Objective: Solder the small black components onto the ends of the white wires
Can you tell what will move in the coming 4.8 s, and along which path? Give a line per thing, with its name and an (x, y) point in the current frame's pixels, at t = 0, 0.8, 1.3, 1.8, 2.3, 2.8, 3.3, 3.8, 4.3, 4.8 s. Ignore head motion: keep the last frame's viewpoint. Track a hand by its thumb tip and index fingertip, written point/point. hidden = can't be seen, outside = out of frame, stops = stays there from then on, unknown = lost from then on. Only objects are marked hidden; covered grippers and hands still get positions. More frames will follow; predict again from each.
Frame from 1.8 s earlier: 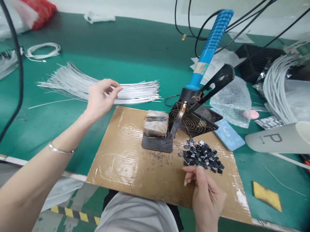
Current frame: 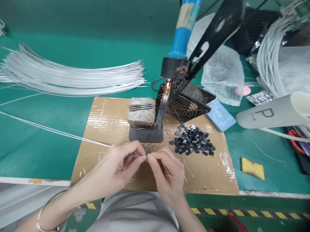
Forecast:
pair of white wires: (70, 135) (75, 139) (76, 139) (76, 137) (76, 138) (78, 140) (78, 145) (79, 144) (78, 138) (78, 140)
thin silver solder wire: (167, 171) (171, 165) (171, 161) (171, 160) (172, 160) (173, 162) stops
left hand: (143, 156)/(141, 166) (147, 152)/(143, 157) (146, 152)/(142, 160) (147, 153)/(144, 163) (147, 152)/(144, 160) (150, 151)/(146, 159) (146, 151)/(146, 158) stops
right hand: (150, 158)/(147, 167) (152, 154)/(146, 152) (152, 153)/(150, 154) (153, 153)/(150, 158) (154, 151)/(150, 155) (156, 149)/(152, 152) (155, 152)/(152, 152) (154, 152)/(153, 154) (153, 154)/(151, 158) (157, 152)/(153, 154)

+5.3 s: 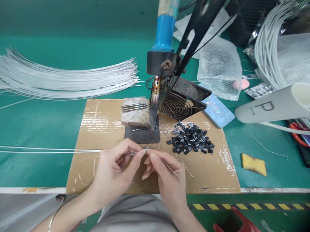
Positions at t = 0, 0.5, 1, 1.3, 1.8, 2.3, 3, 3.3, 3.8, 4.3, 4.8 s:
pair of white wires: (68, 151) (69, 150) (69, 148) (69, 146) (69, 146) (70, 145) (74, 137) (74, 136) (74, 134) stops
thin silver solder wire: (170, 168) (195, 166) (196, 163) (179, 161) (175, 164) (181, 174) (173, 162) stops
small black component: hidden (171, 144) (170, 147) (155, 152) (149, 154) (151, 151) (151, 139) (152, 136) stops
left hand: (143, 153)/(141, 161) (141, 152)/(141, 159) (139, 151)/(139, 157) (143, 152)/(144, 159) (144, 154)/(145, 161) (145, 151)/(146, 157) (145, 139)/(145, 146) (145, 138)/(145, 143) (146, 136)/(146, 140) stops
right hand: (153, 156)/(148, 155) (171, 141)/(172, 146) (169, 148)/(168, 147) (155, 153)/(154, 149) (149, 154)/(148, 151) (162, 150)/(151, 145) (160, 147)/(161, 154) (157, 146)/(161, 155) stops

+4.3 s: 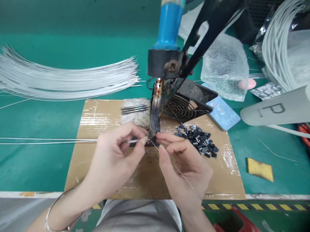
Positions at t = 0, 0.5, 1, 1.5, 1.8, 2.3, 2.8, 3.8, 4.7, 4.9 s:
thin silver solder wire: (177, 168) (177, 169) (176, 171) (174, 171) (174, 171) (174, 172) (174, 173) (174, 175) stops
right hand: (158, 149)/(163, 160) (158, 150)/(163, 160) (158, 150)/(160, 160) (157, 151)/(159, 160) (157, 150)/(158, 158) (156, 151)/(158, 159) (157, 152)/(158, 159) (157, 151)/(157, 157) stops

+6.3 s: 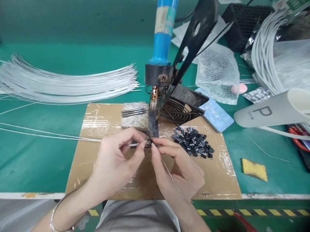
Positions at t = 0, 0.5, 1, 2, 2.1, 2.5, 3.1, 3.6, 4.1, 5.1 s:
pair of white wires: (68, 137) (67, 137) (67, 138) (67, 138) (67, 138) (62, 141) (63, 150) (60, 148) stops
thin silver solder wire: (170, 173) (170, 174) (170, 174) (171, 175) (171, 175) (212, 157) (207, 162) (204, 164) (215, 181) (167, 181)
small black component: (150, 144) (150, 143) (150, 144) (149, 144) (149, 144) (145, 146) (138, 147) (138, 150) stops
left hand: (143, 144)/(145, 150) (143, 144)/(145, 151) (143, 145)/(145, 150) (143, 145)/(144, 150) (144, 144)/(145, 150) (134, 148)/(137, 153) (122, 155)/(125, 152) (113, 102)/(112, 95) (99, 91)/(99, 96) (117, 162)/(112, 174)
right hand: (154, 150)/(153, 153) (154, 150)/(154, 154) (154, 151)/(153, 155) (154, 150)/(153, 153) (153, 150)/(153, 155) (227, 154)/(198, 149) (223, 161)/(192, 157) (213, 159)/(191, 158) (207, 156)/(188, 157) (138, 168)/(141, 179)

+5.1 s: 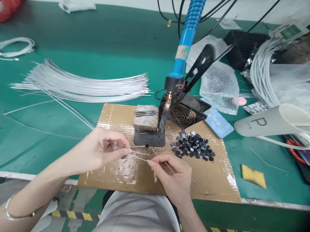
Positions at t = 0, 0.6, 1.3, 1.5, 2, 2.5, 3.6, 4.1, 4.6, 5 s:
pair of white wires: (85, 121) (88, 123) (91, 127) (91, 136) (98, 137) (100, 137) (99, 137) (98, 138) (98, 140) (100, 143)
thin silver solder wire: (173, 172) (179, 165) (176, 172) (177, 170) (182, 165) stops
left hand: (133, 151)/(128, 160) (123, 132)/(109, 145) (146, 158)/(151, 160) (151, 156)/(150, 164) (152, 150)/(149, 157) (154, 150)/(151, 156) (153, 151)/(150, 159) (153, 151)/(151, 158) (154, 149)/(150, 156) (154, 151)/(154, 156)
right hand: (148, 159)/(150, 170) (159, 159)/(162, 169) (154, 158)/(156, 169) (155, 156)/(155, 166) (173, 150)/(158, 153) (160, 151)/(156, 151) (162, 151)/(157, 155) (162, 150)/(157, 155) (166, 150)/(157, 152) (160, 151)/(157, 152)

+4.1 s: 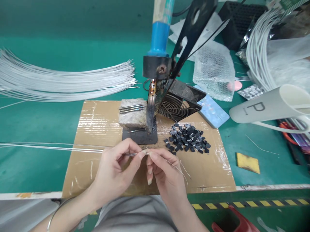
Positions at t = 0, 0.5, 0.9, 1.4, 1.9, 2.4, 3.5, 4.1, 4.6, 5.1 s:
pair of white wires: (68, 149) (67, 152) (69, 155) (69, 154) (70, 154) (72, 156) (72, 154) (74, 154) (72, 155) (74, 151)
thin silver solder wire: (172, 164) (174, 165) (172, 166) (173, 164) (174, 164) (172, 167) (193, 165) (180, 165) stops
small black component: hidden hidden hidden hidden hidden hidden (164, 152) (151, 154) (149, 156) (151, 150)
left hand: (142, 153)/(141, 162) (143, 152)/(139, 160) (143, 154)/(142, 160) (142, 156)/(141, 163) (141, 154)/(141, 162) (143, 153)/(144, 161) (142, 154)/(144, 159) (145, 156)/(146, 161) (145, 157)/(145, 162) (145, 151)/(145, 156)
right hand: (151, 153)/(146, 157) (156, 151)/(146, 154) (149, 154)/(146, 155) (151, 154)/(149, 158) (152, 155)/(148, 157) (154, 155)/(149, 157) (164, 151)/(165, 151) (154, 150)/(153, 153) (152, 151)/(150, 155) (172, 151)/(160, 141)

